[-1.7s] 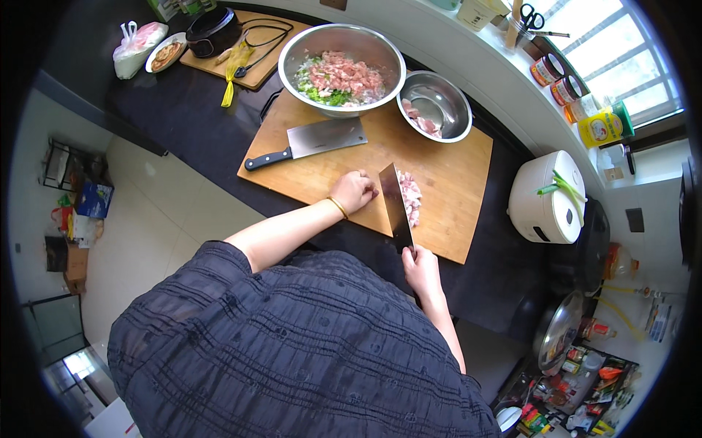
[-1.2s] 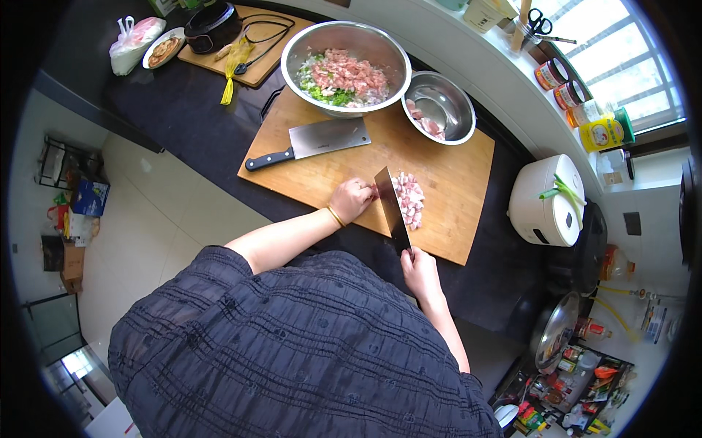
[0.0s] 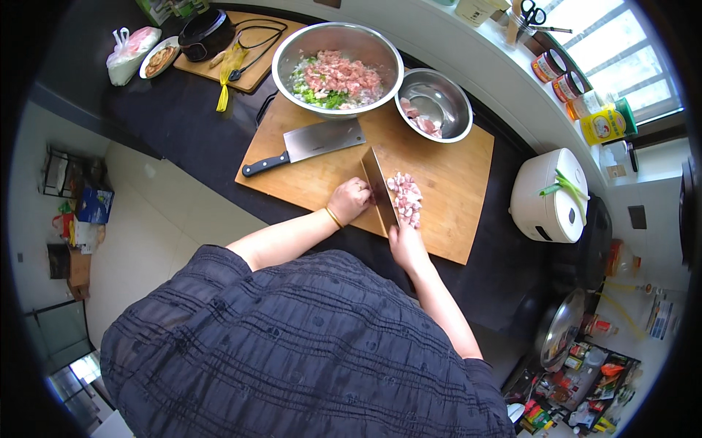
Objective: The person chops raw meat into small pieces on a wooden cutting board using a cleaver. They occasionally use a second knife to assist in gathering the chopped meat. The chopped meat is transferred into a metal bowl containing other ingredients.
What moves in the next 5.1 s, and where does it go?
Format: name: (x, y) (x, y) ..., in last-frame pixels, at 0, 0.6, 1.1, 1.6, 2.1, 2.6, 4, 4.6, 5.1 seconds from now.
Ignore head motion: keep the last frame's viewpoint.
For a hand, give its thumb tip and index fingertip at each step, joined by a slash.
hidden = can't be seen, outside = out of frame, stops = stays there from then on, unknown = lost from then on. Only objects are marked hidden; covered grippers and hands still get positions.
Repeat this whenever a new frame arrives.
cleaver with brown wooden handle: (382, 195) (400, 195) (402, 205) (388, 213) (384, 198) (393, 197) (385, 197) (382, 207) (381, 209)
right hand: (393, 226)/(397, 228) (403, 229)/(401, 233) (406, 244)/(406, 248) (398, 249)/(402, 254) (394, 231)/(398, 235) (402, 234)/(404, 236) (399, 235)/(400, 239) (393, 244)/(396, 249) (393, 246)/(397, 250)

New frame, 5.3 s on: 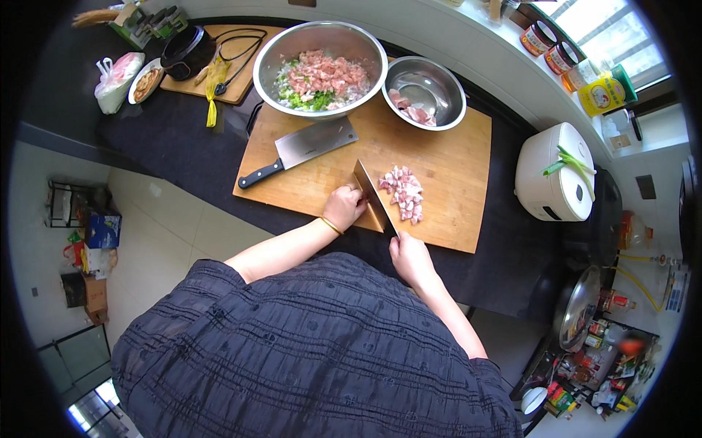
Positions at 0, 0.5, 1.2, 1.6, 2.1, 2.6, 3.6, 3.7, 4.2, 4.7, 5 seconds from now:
cleaver with brown wooden handle: (377, 201) (383, 214) (424, 191) (445, 205) (440, 210) (394, 210) (394, 202) (393, 201) (387, 202) (390, 207) (374, 184)
fatty strip of raw meat: hidden hidden hidden hidden (421, 116) (377, 139) (373, 196) stops
left hand: (364, 200)/(360, 198) (364, 202)/(358, 200) (385, 191)/(385, 188) (391, 170)/(390, 161) (414, 118)/(417, 112) (382, 145)/(369, 141) (372, 203)/(371, 201) stops
right hand: (393, 238)/(398, 242) (399, 248)/(405, 250) (429, 230)/(425, 240) (446, 243)/(442, 250) (444, 246)/(443, 250) (416, 247)/(417, 250) (405, 238)/(407, 239) (406, 236)/(409, 237) (405, 236)/(411, 235) (405, 236)/(411, 234) (391, 219)/(398, 219)

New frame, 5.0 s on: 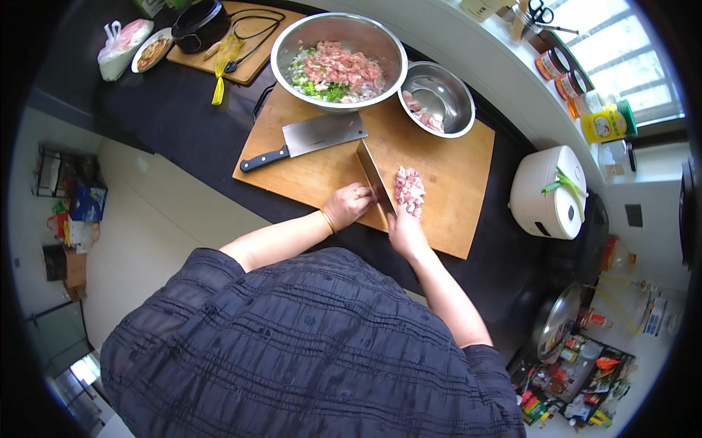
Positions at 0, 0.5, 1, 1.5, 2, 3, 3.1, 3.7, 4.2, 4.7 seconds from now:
cleaver with brown wooden handle: (377, 183) (377, 189) (391, 198) (398, 199) (385, 206) (371, 179) (378, 198) (400, 197) (383, 206) (382, 207)
right hand: (390, 219)/(397, 220) (389, 221)/(394, 224) (402, 233)/(406, 233) (407, 231)/(411, 232) (397, 243)/(402, 244) (383, 219)/(388, 222) (388, 233)/(394, 236) (404, 231)/(407, 230) (394, 244)/(399, 244) (393, 243)/(398, 244)

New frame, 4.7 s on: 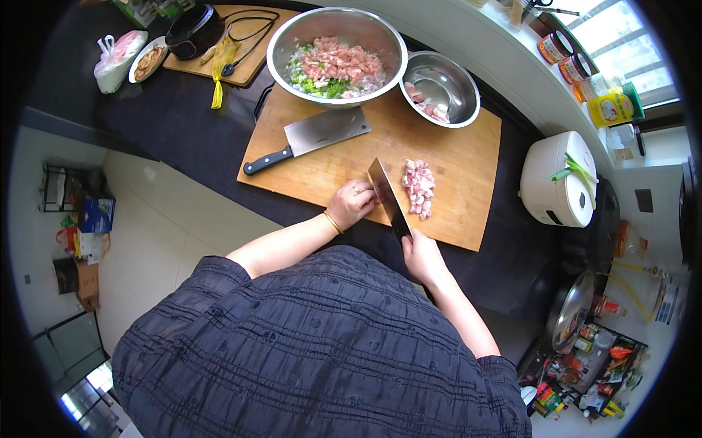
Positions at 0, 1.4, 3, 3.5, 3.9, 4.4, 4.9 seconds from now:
cleaver with brown wooden handle: (391, 201) (394, 201) (394, 196) (422, 186) (399, 198) (394, 201) (390, 190)
right hand: (404, 237)/(409, 238) (407, 236)/(411, 237) (411, 233)/(415, 231) (425, 224)/(427, 226) (413, 237)/(418, 239) (409, 237)/(416, 241) (406, 228)/(410, 227)

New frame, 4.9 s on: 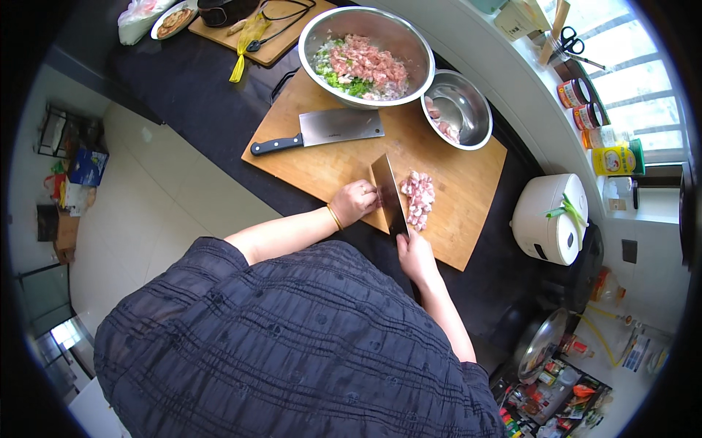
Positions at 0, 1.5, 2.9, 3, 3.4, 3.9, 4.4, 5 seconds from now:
cleaver with brown wooden handle: (391, 197) (388, 207) (398, 198) (398, 192) (395, 207) (381, 180) (399, 196) (389, 203)
right hand: (400, 237)/(403, 237) (399, 241)/(403, 246) (401, 234)/(404, 237) (402, 229)/(405, 230) (407, 241)/(412, 245) (391, 215)/(396, 215) (409, 236)/(411, 236) (400, 241)/(404, 244)

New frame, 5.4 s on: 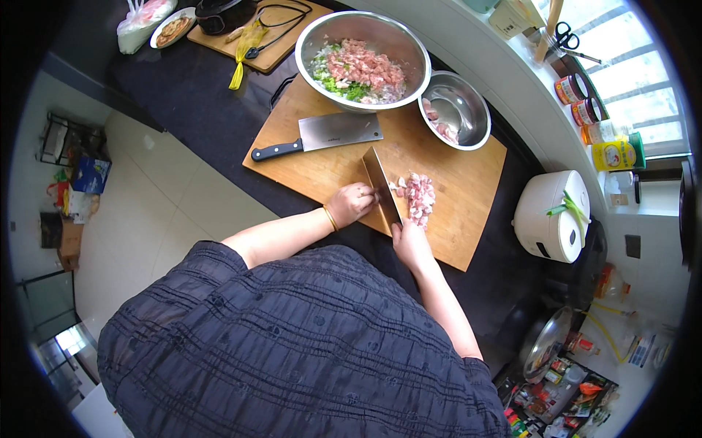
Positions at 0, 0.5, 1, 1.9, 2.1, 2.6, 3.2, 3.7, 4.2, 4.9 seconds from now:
cleaver with brown wooden handle: (383, 191) (387, 201) (382, 190) (400, 195) (392, 206) (382, 197) (371, 172) (394, 200) (384, 206) (386, 214)
right hand: (394, 225)/(398, 228) (398, 236)/(403, 240) (392, 224)/(397, 229) (408, 232)/(411, 231) (401, 243)/(404, 245) (392, 231)/(396, 235) (381, 213)/(385, 216) (399, 239)/(403, 240) (392, 244)/(396, 247) (394, 248)/(398, 253)

